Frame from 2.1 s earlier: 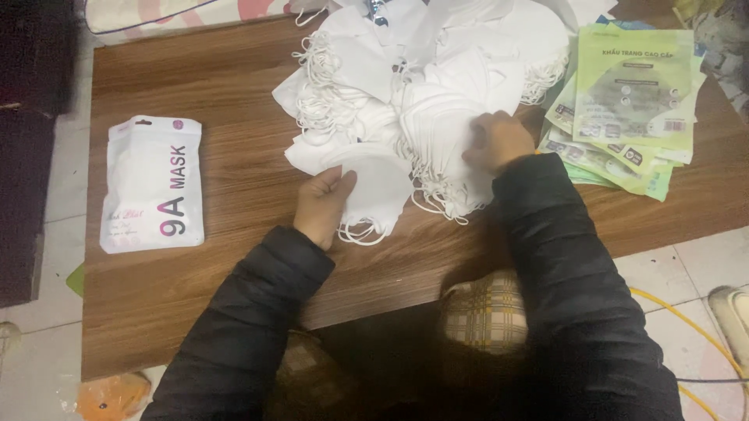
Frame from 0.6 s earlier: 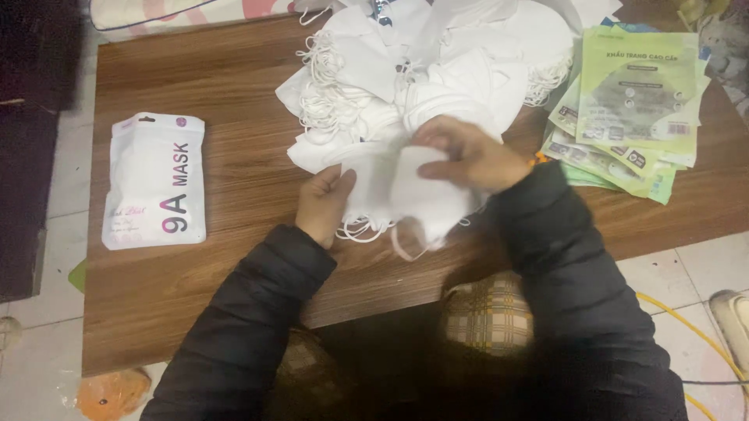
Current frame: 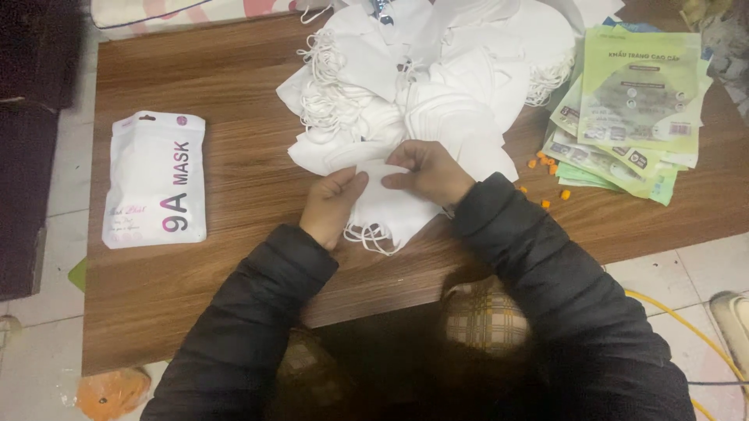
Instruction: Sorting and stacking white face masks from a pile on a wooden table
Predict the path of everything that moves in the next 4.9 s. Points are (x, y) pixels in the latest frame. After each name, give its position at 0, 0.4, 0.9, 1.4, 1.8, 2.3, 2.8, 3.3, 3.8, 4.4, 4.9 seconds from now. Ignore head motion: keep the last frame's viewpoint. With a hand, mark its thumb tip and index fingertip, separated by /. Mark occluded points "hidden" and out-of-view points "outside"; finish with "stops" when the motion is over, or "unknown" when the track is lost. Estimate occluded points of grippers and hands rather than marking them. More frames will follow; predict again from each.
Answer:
small stack of white face masks: (379, 208) (382, 202) (381, 197) (381, 196) (382, 195) (380, 197) (381, 197) (377, 192) (382, 208) (388, 211) (386, 201)
white face mask: (396, 202) (388, 197) (384, 194) (385, 193) (384, 192) (383, 193) (383, 193) (380, 188) hidden hidden hidden
white face mask: hidden hidden (462, 157) (462, 157) (462, 157) (469, 158) (472, 158) (471, 162) (397, 202) (399, 207) (389, 197)
right hand: (383, 183)/(386, 167) (405, 152)/(401, 146) (459, 163)/(469, 133) (470, 156)/(480, 132) (475, 150)/(485, 129) (472, 160)/(475, 150) (471, 162)/(478, 144) (469, 132)/(468, 115) (390, 168)/(390, 162) (385, 177)/(385, 168) (460, 150)/(456, 130)

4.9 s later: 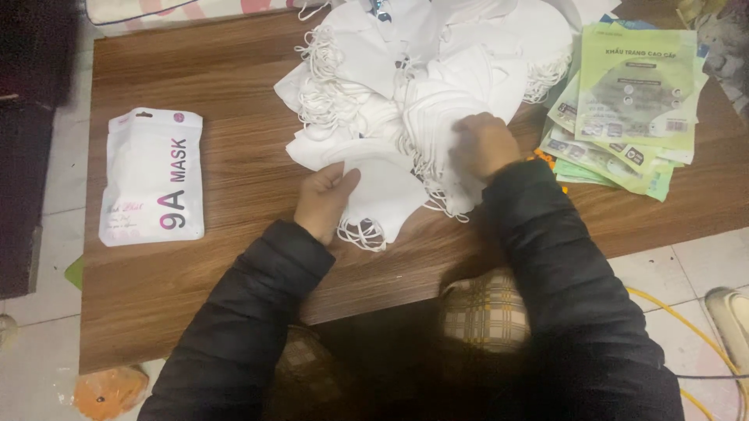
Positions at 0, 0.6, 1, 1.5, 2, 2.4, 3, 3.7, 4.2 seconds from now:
small stack of white face masks: (383, 200) (381, 198) (370, 198) (385, 210) (381, 192) (377, 189) (368, 192) (387, 205) (388, 196)
white face mask: (386, 196) (384, 194) (368, 194) hidden hidden hidden hidden hidden hidden
white face mask: (462, 160) (471, 165) (421, 202) (394, 206) (384, 188) (379, 186) (367, 187) hidden hidden
white face mask: hidden hidden hidden hidden hidden (448, 173) (421, 186) (396, 199) (393, 193)
left hand: (361, 170)/(363, 163) (361, 171)/(362, 164) (364, 172)/(364, 163) (376, 176)/(379, 170) (359, 170)/(357, 160) (357, 166)/(355, 158) (356, 167)/(355, 159) (377, 176)/(376, 168) (355, 173)/(340, 140)
right hand: (457, 149)/(452, 129) (476, 138)/(474, 128) (406, 179)/(399, 165) (385, 186)/(384, 175) (429, 139)/(426, 133) (450, 173)/(466, 143) (434, 149)/(432, 138) (395, 176)/(395, 176) (453, 137)/(465, 109)

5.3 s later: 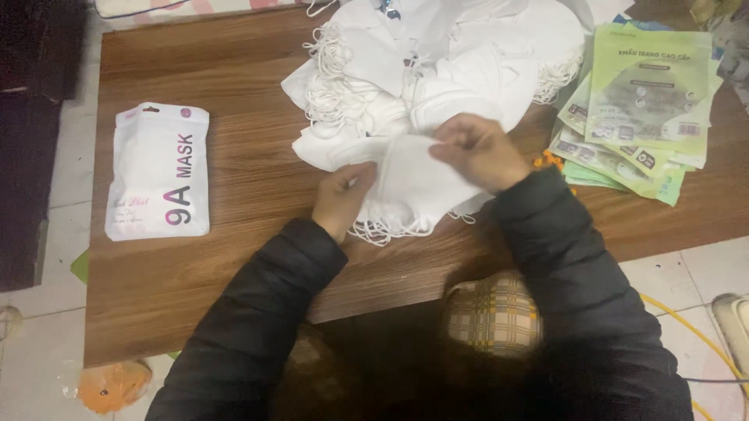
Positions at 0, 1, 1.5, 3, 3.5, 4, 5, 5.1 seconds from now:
small stack of white face masks: (387, 205) (377, 202) (386, 203) (379, 189) (378, 189) (370, 192) (382, 195) (384, 194)
white face mask: (423, 181) (404, 183) (397, 196) (383, 185) (381, 186) (365, 187) hidden hidden
white face mask: hidden hidden hidden (473, 169) (473, 166) (424, 173) (385, 191) (388, 191)
left hand: (377, 172)/(377, 164) (347, 158)/(353, 148) (370, 169)/(376, 161) (344, 158)/(351, 152) (344, 159)/(350, 154) (343, 161)/(350, 155) (359, 168)/(362, 159) (363, 168)/(365, 157)
right hand: (423, 150)/(425, 135) (417, 153)/(421, 145) (402, 166)/(403, 161) (477, 157)/(483, 133) (478, 160)/(490, 141) (429, 149)/(437, 131) (532, 170)/(535, 161) (535, 177)/(537, 156)

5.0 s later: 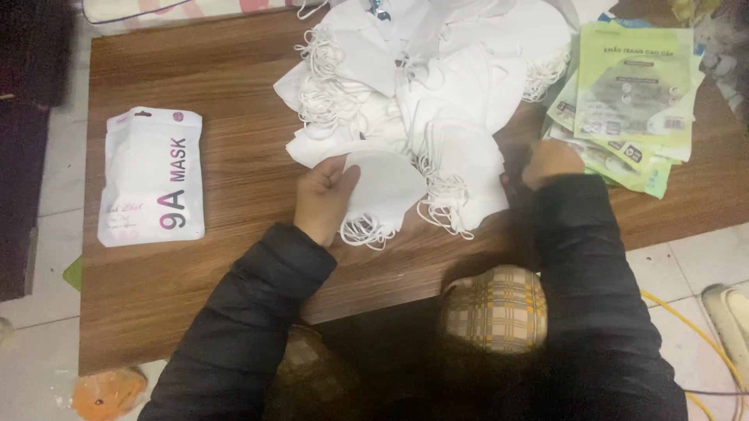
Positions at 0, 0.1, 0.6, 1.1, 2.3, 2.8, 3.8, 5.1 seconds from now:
right hand: (529, 168)/(531, 159) (531, 175)/(534, 154) (521, 162)/(529, 153) (505, 177)/(500, 170) (406, 305)/(374, 295) (442, 166)/(455, 131) (457, 157)/(456, 145) (462, 154)/(461, 138)

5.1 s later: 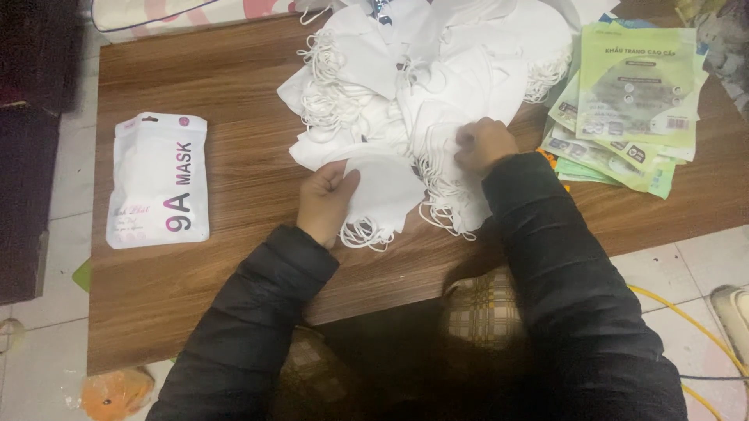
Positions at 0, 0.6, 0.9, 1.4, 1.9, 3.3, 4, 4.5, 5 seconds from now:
small stack of white face masks: (382, 195) (371, 197) (379, 205) (386, 205) (383, 195) (384, 202) (384, 214) (386, 208) (386, 206)
white face mask: (385, 192) (367, 191) hidden hidden hidden hidden hidden hidden hidden
white face mask: (462, 168) (428, 186) (394, 200) (394, 201) (384, 191) (386, 199) hidden hidden hidden
white face mask: hidden hidden hidden hidden hidden (457, 161) (397, 212) (389, 204) (390, 203)
left hand: (358, 171)/(362, 163) (352, 170)/(355, 162) (361, 173)/(362, 165) (373, 181)/(370, 166) (363, 184)/(344, 136) (361, 188)/(368, 172) (375, 181)/(373, 176) (367, 181)/(368, 179) (366, 181)/(367, 178)
right hand: (461, 155)/(460, 139) (423, 167)/(417, 138) (381, 189)/(378, 174) (379, 187)/(380, 173) (381, 192)/(384, 168) (454, 137)/(461, 126) (368, 194)/(370, 180) (433, 150)/(438, 126) (441, 153)/(453, 126)

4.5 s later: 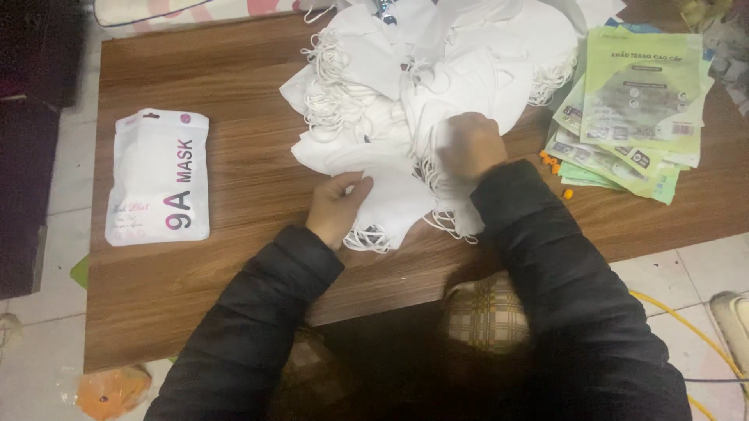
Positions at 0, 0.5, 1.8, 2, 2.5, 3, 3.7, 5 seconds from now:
small stack of white face masks: (390, 207) (390, 205) (384, 193) (381, 192) (379, 203) (387, 208) (382, 192) (376, 199)
white face mask: (393, 203) (394, 202) (386, 190) (385, 188) hidden hidden hidden hidden
white face mask: hidden (466, 165) (466, 158) (471, 140) (399, 197) (397, 202) (386, 188) (370, 195)
white face mask: hidden hidden hidden hidden hidden hidden (464, 163) (420, 167)
left hand: (371, 180)/(372, 178) (370, 179)/(371, 176) (354, 163)/(361, 158) (347, 163)/(355, 153) (360, 165)/(368, 159) (371, 169)/(379, 163) (354, 162)/(361, 157) (348, 160)/(354, 153)
right hand: (438, 150)/(443, 126) (445, 153)/(458, 126) (455, 139)/(457, 134) (459, 109)/(473, 91) (385, 185)/(383, 170) (384, 180)/(386, 166) (435, 152)/(441, 118) (426, 134)/(427, 122)

